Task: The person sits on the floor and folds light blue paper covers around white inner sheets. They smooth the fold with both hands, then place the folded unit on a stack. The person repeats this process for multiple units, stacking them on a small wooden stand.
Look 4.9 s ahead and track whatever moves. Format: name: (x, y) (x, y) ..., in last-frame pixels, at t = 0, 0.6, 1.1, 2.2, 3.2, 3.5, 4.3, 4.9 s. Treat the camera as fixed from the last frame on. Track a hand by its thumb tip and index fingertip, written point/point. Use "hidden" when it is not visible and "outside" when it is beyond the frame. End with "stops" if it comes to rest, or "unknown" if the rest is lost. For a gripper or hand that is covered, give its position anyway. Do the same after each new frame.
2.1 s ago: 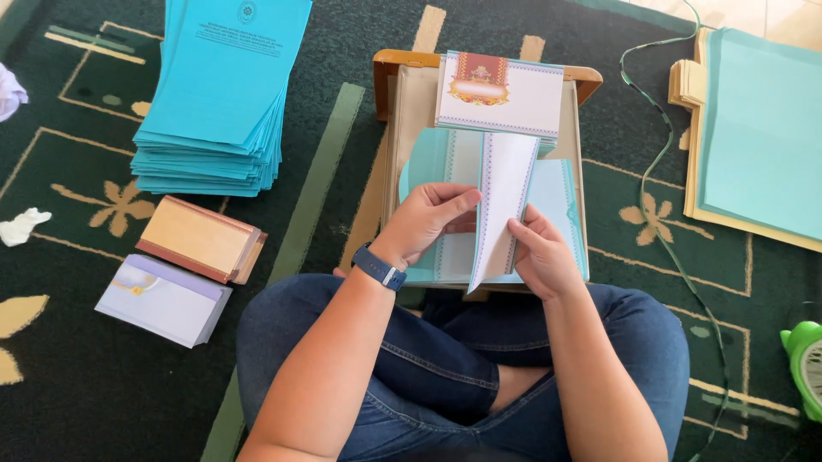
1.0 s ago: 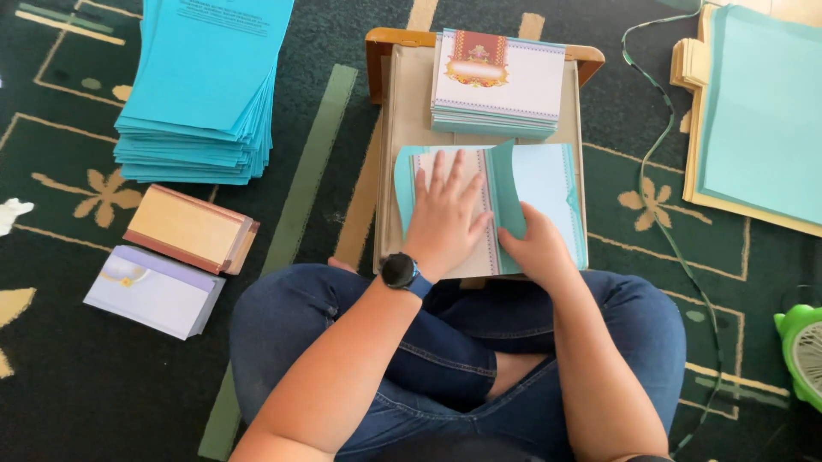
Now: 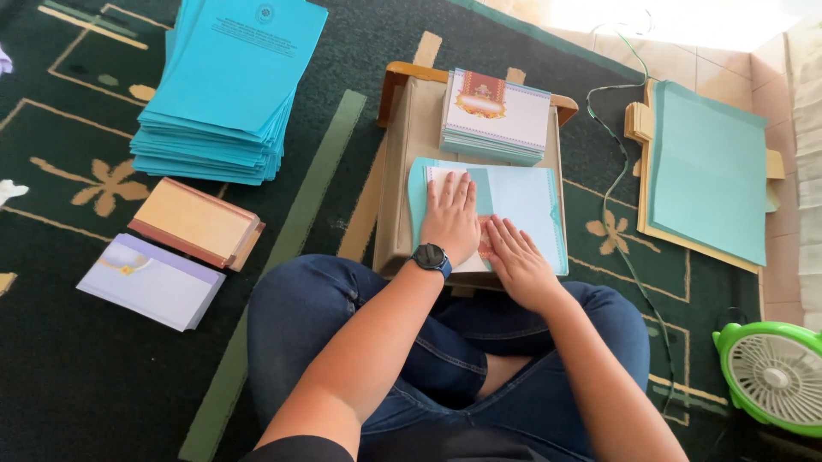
white and teal invitation card: (467, 221) (460, 218) (460, 218) (459, 223) (455, 217) (507, 216) (503, 106) (503, 106)
white and teal invitation card: (519, 203) (519, 203) (519, 203) (519, 203) (519, 203) (519, 203) (519, 203) (488, 217)
left hand: (473, 215)/(472, 183) (463, 201)/(466, 183) (486, 212)/(500, 218) (469, 208)/(469, 181) (469, 245)/(463, 215) (490, 222)/(479, 205) (500, 225)/(506, 213) (516, 242)/(507, 205)
right hand: (491, 259)/(489, 223) (485, 248)/(485, 215) (536, 220)/(522, 217) (481, 203)/(478, 175) (486, 242)/(489, 210) (589, 218)/(551, 195) (565, 112)/(603, 93) (551, 236)/(569, 226)

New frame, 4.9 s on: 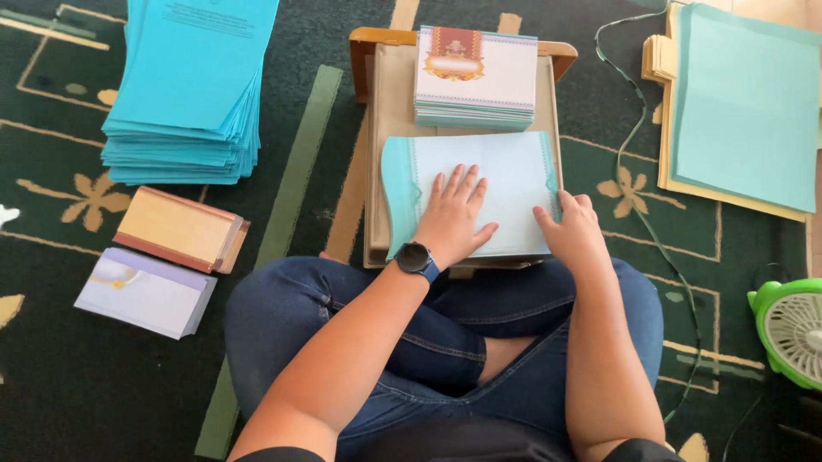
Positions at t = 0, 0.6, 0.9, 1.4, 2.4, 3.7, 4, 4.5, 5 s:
white and teal invitation card: (473, 195) (483, 189) (484, 187) (494, 190) (451, 197) (446, 193) stops
left hand: (495, 224)/(485, 184) (489, 216)/(487, 183) (497, 184)/(495, 182) (479, 178)/(496, 178) (457, 185)/(457, 153) (457, 185)/(449, 151) stops
right hand: (538, 212)/(562, 197) (559, 207)/(569, 169) (511, 229)/(514, 185) (539, 207)/(602, 156) (473, 201)/(475, 165) (488, 244)/(460, 229) (474, 195)/(476, 159) (478, 225)/(478, 187) (474, 241)/(480, 203)

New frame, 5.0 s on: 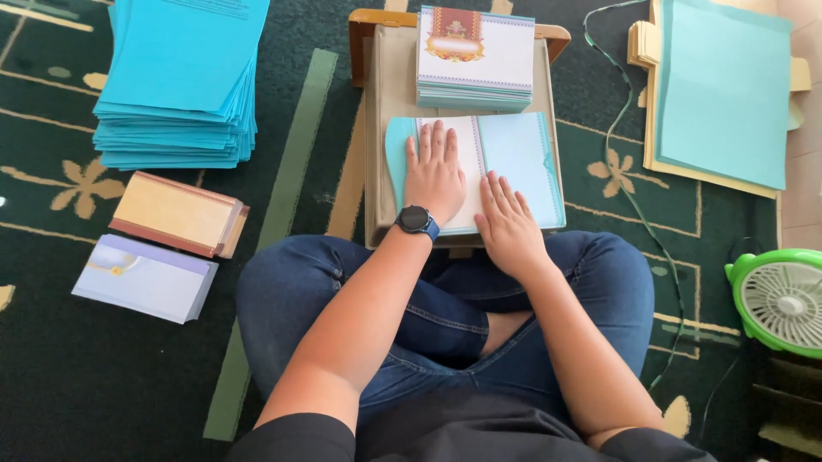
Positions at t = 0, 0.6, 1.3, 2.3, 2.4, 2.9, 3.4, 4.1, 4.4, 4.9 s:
white and teal invitation card: (447, 176) (466, 165) (483, 155) (462, 177) (462, 177) (460, 176) (468, 175) (460, 170) (453, 177) (451, 177)
left hand: (455, 165)/(451, 131) (472, 158)/(507, 131) (453, 155)/(436, 112) (467, 171)/(472, 140) (467, 170)/(472, 140) (463, 169)/(468, 139) (474, 169)/(494, 162) (473, 164)/(495, 143) (464, 164)/(464, 135) (460, 163)/(447, 130)
right hand: (478, 217)/(483, 179) (501, 188)/(500, 184) (509, 185)/(524, 159) (492, 178)/(478, 139) (498, 206)/(483, 170) (488, 165)/(472, 128) (541, 187)/(521, 169) (501, 200)/(492, 176) (490, 188)/(479, 161) (485, 195)/(479, 160)

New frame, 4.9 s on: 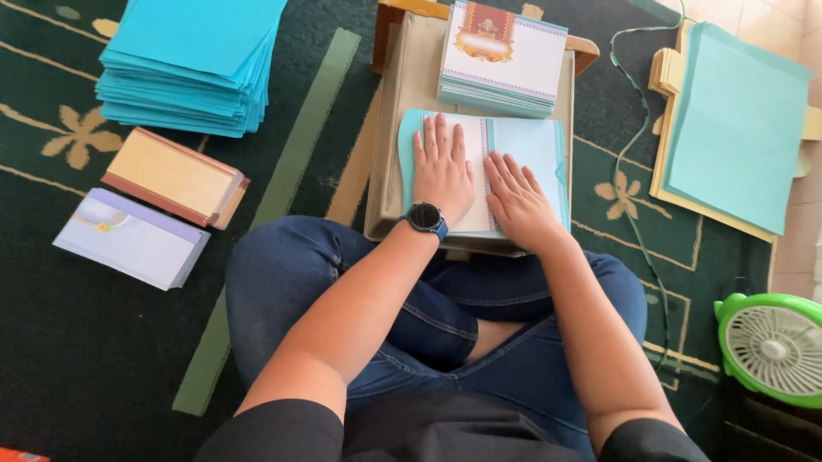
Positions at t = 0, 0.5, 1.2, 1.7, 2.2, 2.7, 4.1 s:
white and teal invitation card: (457, 175) (457, 174) (468, 171) (540, 148) (513, 32) (504, 53) (504, 53)
white and teal invitation card: (528, 149) (528, 149) (528, 149) (528, 149) (528, 149) (485, 172) (469, 172)
left hand: (468, 162)/(459, 126) (466, 163)/(463, 127) (465, 158)/(466, 124) (487, 155)/(498, 151) (448, 136)/(454, 117) (504, 193)/(509, 169) (468, 146)/(458, 80)
right hand: (490, 197)/(488, 161) (480, 218)/(488, 178) (506, 183)/(512, 166) (586, 158)/(593, 147) (560, 45)/(563, 36) (561, 190)/(578, 177) (505, 213)/(493, 193)

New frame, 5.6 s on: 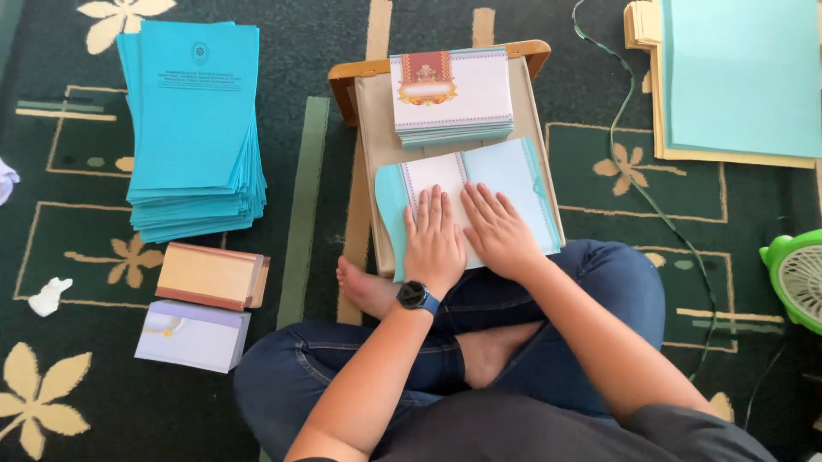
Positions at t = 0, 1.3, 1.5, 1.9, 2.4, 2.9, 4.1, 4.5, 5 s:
white and teal invitation card: (434, 212) (494, 209) (458, 201) (443, 222) (441, 221) (444, 222) (457, 212) (443, 215) (442, 214)
left hand: (455, 227)/(446, 194) (463, 183)/(457, 176) (416, 186)/(402, 181) (452, 211)/(443, 182) (455, 225)/(447, 191) (455, 220)/(447, 187) (450, 221)/(477, 212) (448, 222)/(471, 201) (458, 222)/(451, 190)
right hand: (467, 232)/(463, 193) (563, 194)/(516, 188) (491, 219)/(492, 191) (475, 230)/(469, 219) (463, 197)/(445, 169) (489, 253)/(472, 218) (515, 210)/(500, 201) (489, 238)/(475, 230) (455, 191)/(445, 160)

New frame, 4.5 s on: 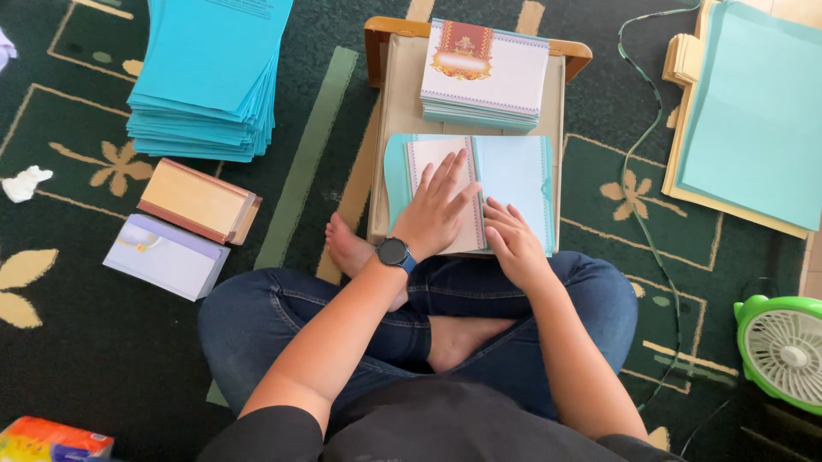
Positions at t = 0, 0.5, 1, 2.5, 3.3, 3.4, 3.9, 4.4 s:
white and teal invitation card: (444, 194) (444, 193) (443, 194) (492, 86) hidden hidden hidden hidden
stack of folded invitation cards: (484, 76) (484, 76) (484, 76) (493, 82) (496, 177) (496, 185) stops
left hand: (448, 203)/(476, 187) (457, 206)/(459, 172) (463, 203)/(459, 172) (456, 107)/(426, 77) (460, 195)/(434, 150) (475, 205)/(438, 145) (453, 185)/(422, 151) (456, 203)/(438, 160)
right hand: (485, 229)/(473, 218) (463, 174)/(460, 139) (470, 225)/(474, 187) (511, 84)/(545, 89) (523, 202)/(551, 171) (516, 206)/(549, 172) (543, 200)/(562, 171) (524, 217)/(552, 178)

